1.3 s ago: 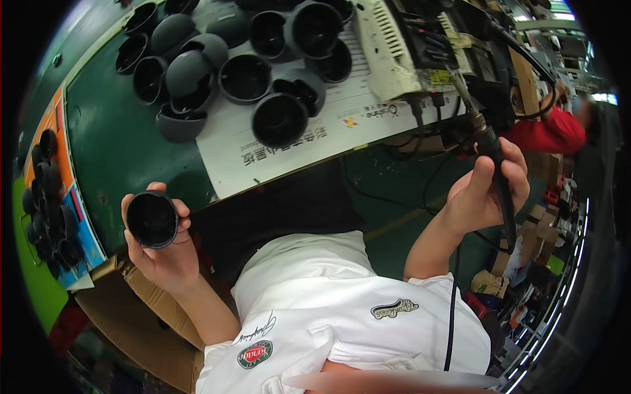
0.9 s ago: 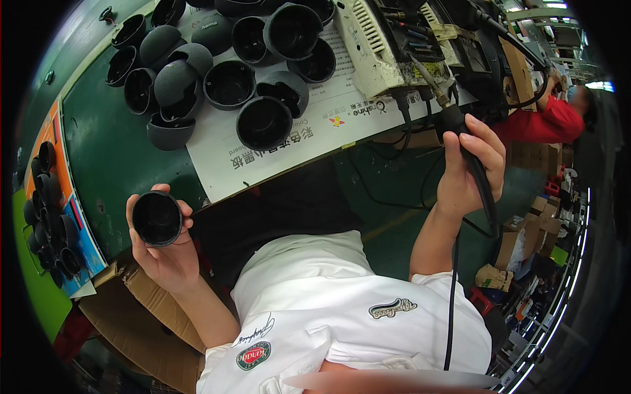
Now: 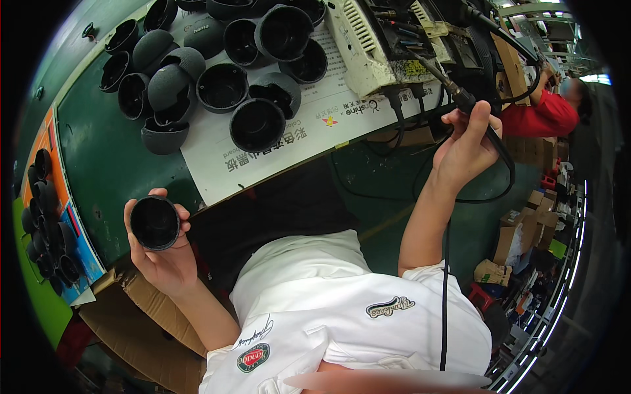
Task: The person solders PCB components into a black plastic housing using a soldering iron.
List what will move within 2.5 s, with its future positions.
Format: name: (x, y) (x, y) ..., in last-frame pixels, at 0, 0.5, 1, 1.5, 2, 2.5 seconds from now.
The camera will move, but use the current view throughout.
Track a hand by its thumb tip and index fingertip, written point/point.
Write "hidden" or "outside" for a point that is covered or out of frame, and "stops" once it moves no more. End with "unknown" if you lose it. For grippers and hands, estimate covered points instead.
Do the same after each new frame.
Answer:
black soldering iron: (466, 102) (470, 119) (417, 151) (394, 159) (378, 158) (317, 145)
black plastic bowl-shaped housing: (155, 223) (142, 226) (95, 34) (104, 15) (73, 48) (36, 110)
black plastic bowl-shaped housing: (122, 36) (122, 36) (122, 36) (122, 36) (83, 113) (162, 192)
left hand: (129, 235)/(134, 194) (116, 244)/(116, 194) (95, 27)/(91, 29) (104, 11)/(94, 11) (95, 111)/(76, 96) (169, 207)/(131, 186)
right hand: (482, 103)/(475, 112) (492, 116)/(484, 128) (441, 163)/(430, 142) (415, 168)/(408, 151) (399, 165)/(389, 143) (342, 150)/(331, 130)

